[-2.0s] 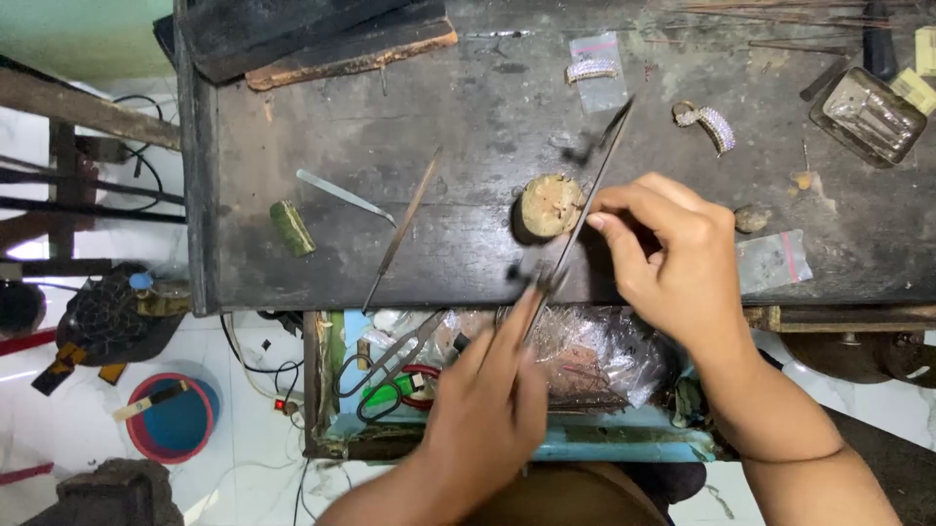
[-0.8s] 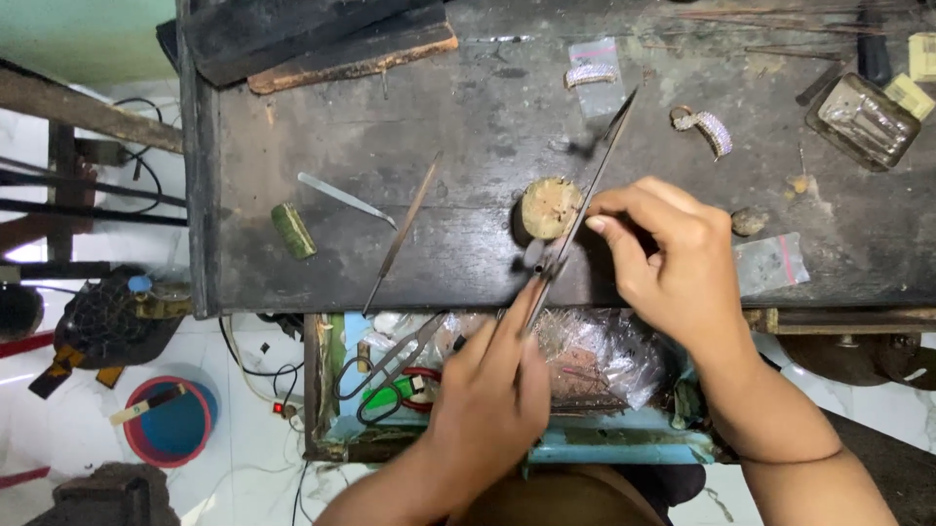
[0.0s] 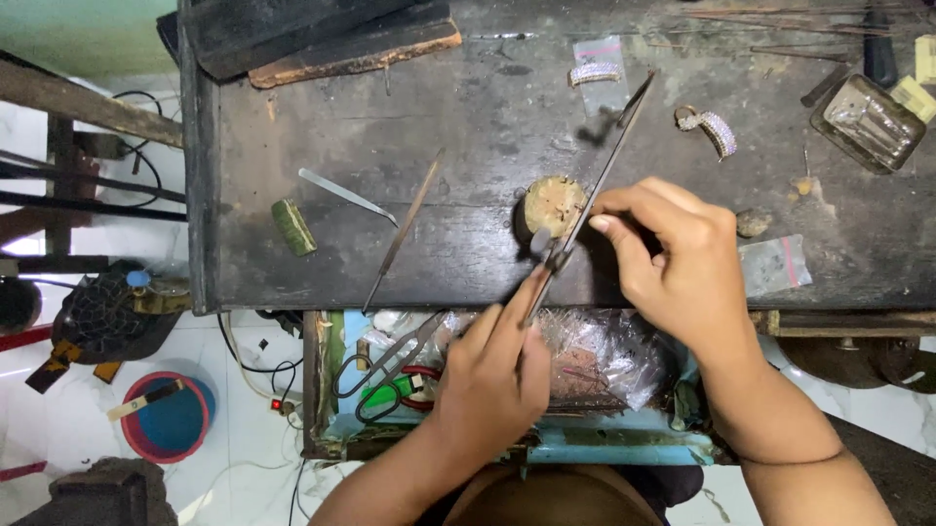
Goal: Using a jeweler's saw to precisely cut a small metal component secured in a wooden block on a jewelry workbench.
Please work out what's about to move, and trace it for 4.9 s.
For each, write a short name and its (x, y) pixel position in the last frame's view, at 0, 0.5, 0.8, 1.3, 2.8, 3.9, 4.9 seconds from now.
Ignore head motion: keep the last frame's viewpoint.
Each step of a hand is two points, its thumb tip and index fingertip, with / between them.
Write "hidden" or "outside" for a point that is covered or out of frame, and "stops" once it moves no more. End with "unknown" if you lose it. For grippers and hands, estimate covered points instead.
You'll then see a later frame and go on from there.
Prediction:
jeweler's saw: (591, 200) (581, 220) (589, 205) (565, 244) (549, 263) (555, 267) (584, 291)
small thin metal rod: (591, 215) (590, 214) (591, 216) (588, 214) (596, 235) (595, 249) (600, 208)
left hand: (530, 331)/(537, 278) (520, 347)/(527, 289) (530, 333)/(537, 279) (514, 366)/(517, 314) (514, 355)/(516, 313) (516, 356)/(521, 315) (521, 394)/(522, 348)
right hand: (601, 213)/(597, 215) (599, 213)/(596, 217) (603, 214)/(597, 217) (602, 214)/(597, 220) (602, 236)/(597, 237) (582, 243)/(583, 246) (612, 210)/(604, 210)

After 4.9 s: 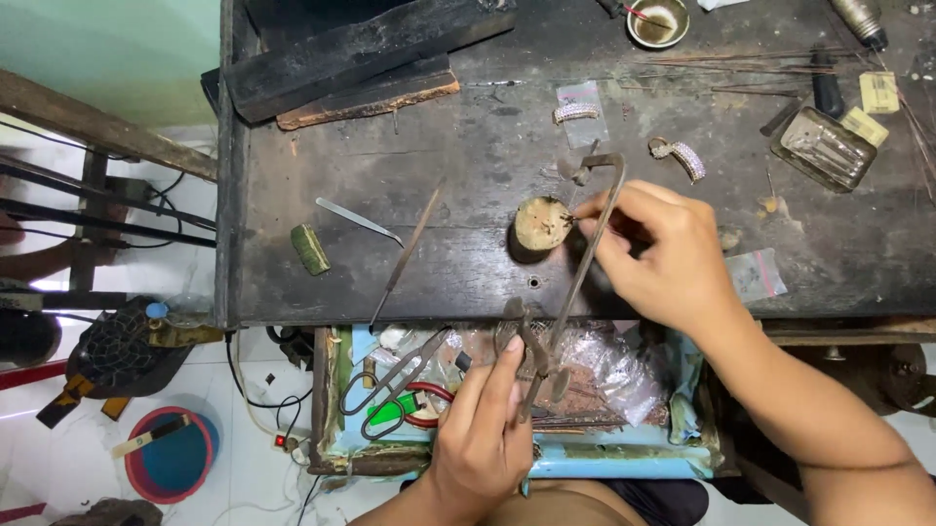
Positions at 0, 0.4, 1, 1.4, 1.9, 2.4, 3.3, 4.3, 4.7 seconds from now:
jeweler's saw: (567, 292) (558, 271) (558, 255) (547, 253) (549, 248) (547, 246) (567, 230) (570, 216) (573, 214)
small thin metal rod: (579, 219) (573, 206) (569, 204) (571, 206) (572, 206) (574, 223) stops
left hand: (514, 390)/(513, 345) (507, 374)/(513, 323) (510, 362)/(514, 333) (504, 366)/(509, 313) (506, 359)/(510, 306) (504, 352)/(507, 306) (522, 335)/(526, 284) stops
right hand: (589, 220)/(583, 221) (585, 209)/(576, 210) (585, 206)/(586, 213) (579, 202)/(577, 206) (580, 203)/(577, 207) (582, 223)/(578, 225) stops

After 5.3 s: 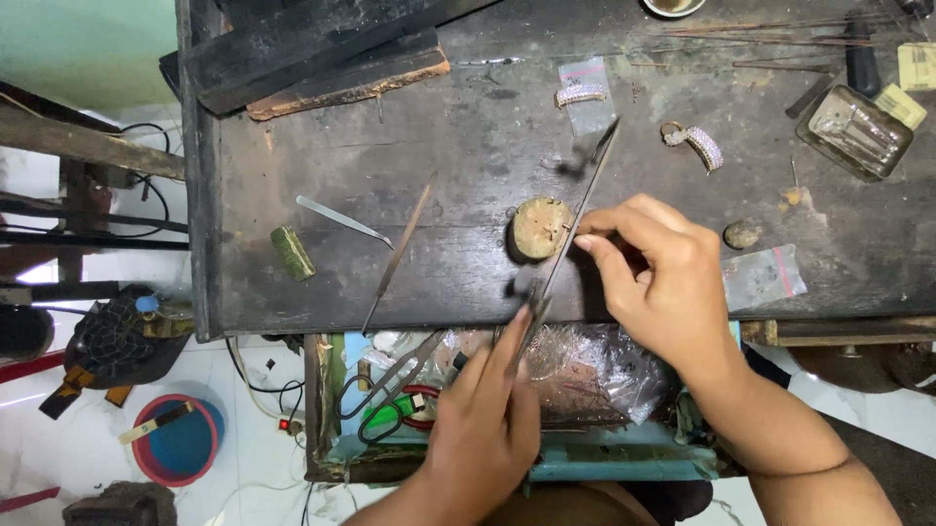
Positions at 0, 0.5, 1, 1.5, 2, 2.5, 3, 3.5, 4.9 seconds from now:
jeweler's saw: (563, 248) (552, 267) (548, 278) (567, 240) (578, 218) (558, 253) (574, 223) (557, 249) (456, 282)
left hand: (525, 373)/(521, 313) (518, 392)/(517, 334) (516, 399)/(513, 338) (528, 365)/(527, 304) (528, 344)/(531, 288) (522, 379)/(520, 317) (527, 347)/(529, 294) (518, 367)/(518, 318) (451, 381)/(444, 347)
right hand: (586, 232)/(583, 236) (587, 232)/(582, 238) (585, 232)/(584, 239) (586, 232)/(579, 241) (587, 233)/(579, 239) (584, 231)/(579, 239) (585, 232)/(580, 238) (584, 231)/(580, 239) (555, 150)/(556, 159)

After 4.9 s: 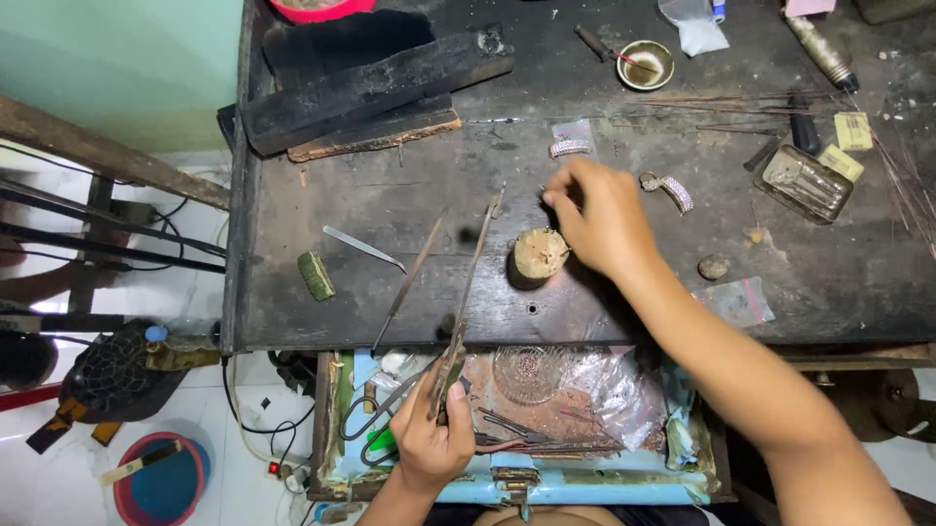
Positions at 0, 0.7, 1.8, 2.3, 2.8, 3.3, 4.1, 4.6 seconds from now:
jeweler's saw: (465, 300) (480, 297) (544, 289) (558, 284) (536, 296) (561, 253) (565, 252) (549, 278)
small thin metal rod: hidden hidden (590, 243) (590, 246) (592, 248) (590, 264) (582, 261) (572, 257)
left hand: (458, 389)/(453, 359) (463, 394)/(458, 361) (499, 396)/(507, 344) (509, 393)/(519, 338) (502, 407)/(506, 353) (514, 358)/(523, 308) (523, 353)/(525, 306) (516, 381)/(518, 332)
right hand: (552, 191)/(554, 198) (540, 372)/(539, 375) (576, 238)/(572, 243) (581, 236)/(570, 242) (579, 236)/(570, 245) (581, 258)/(573, 255) stops

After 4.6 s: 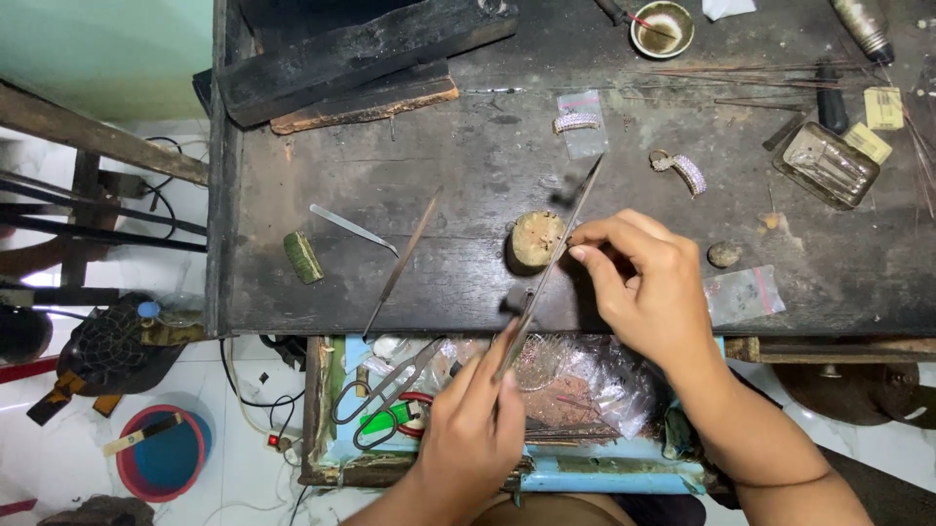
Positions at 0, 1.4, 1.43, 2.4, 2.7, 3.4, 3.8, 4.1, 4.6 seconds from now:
jeweler's saw: (548, 269) (553, 262) (559, 248) (558, 247) (570, 232) (567, 229) (569, 228) (570, 233) (554, 259)
left hand: (511, 377)/(514, 326) (515, 372)/(518, 324) (517, 364)/(521, 316) (522, 359)/(524, 313) (525, 345)/(528, 291) (524, 343)/(526, 288) (525, 343)/(526, 291) (525, 343)/(529, 291) (515, 372)/(520, 316)

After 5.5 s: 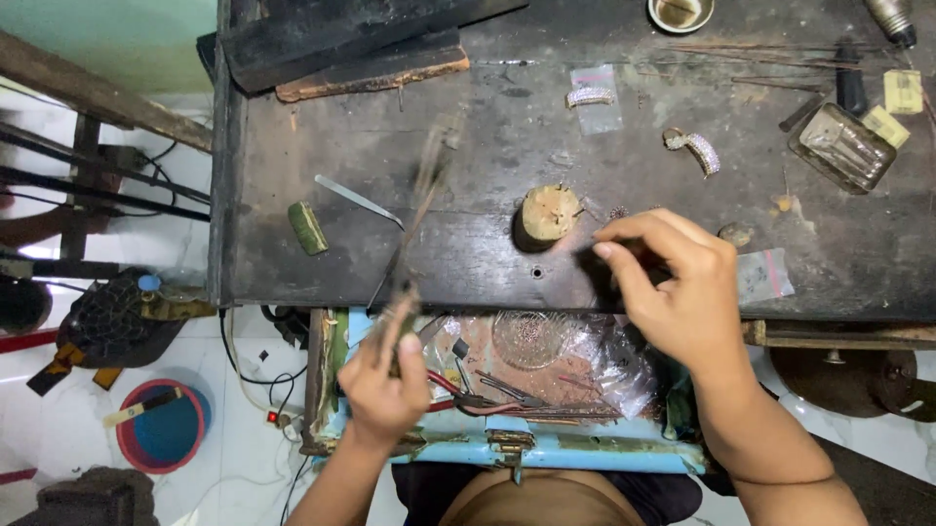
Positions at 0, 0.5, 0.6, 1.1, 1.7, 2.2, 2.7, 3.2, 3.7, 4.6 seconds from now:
jeweler's saw: (414, 234) (396, 227) (390, 225) (391, 223) (395, 225) (517, 271) (577, 257) (574, 244) (565, 244) (566, 216)
left hand: (407, 337)/(412, 312) (394, 328)/(397, 298) (392, 330)/(394, 299) (391, 328)/(394, 295) (397, 328)/(387, 294) (475, 387)/(467, 346) (507, 371)/(517, 319) (514, 362)/(522, 314) (513, 365)/(522, 305) (524, 323)/(528, 276)
right hand: (603, 240)/(601, 243) (538, 369)/(533, 364) (531, 385)/(527, 381) (496, 403)/(493, 401) (550, 375)/(534, 373) (623, 234)/(619, 233) (594, 198)/(602, 209) (596, 199)/(591, 204) (596, 200)/(595, 203) (591, 217)/(588, 217)

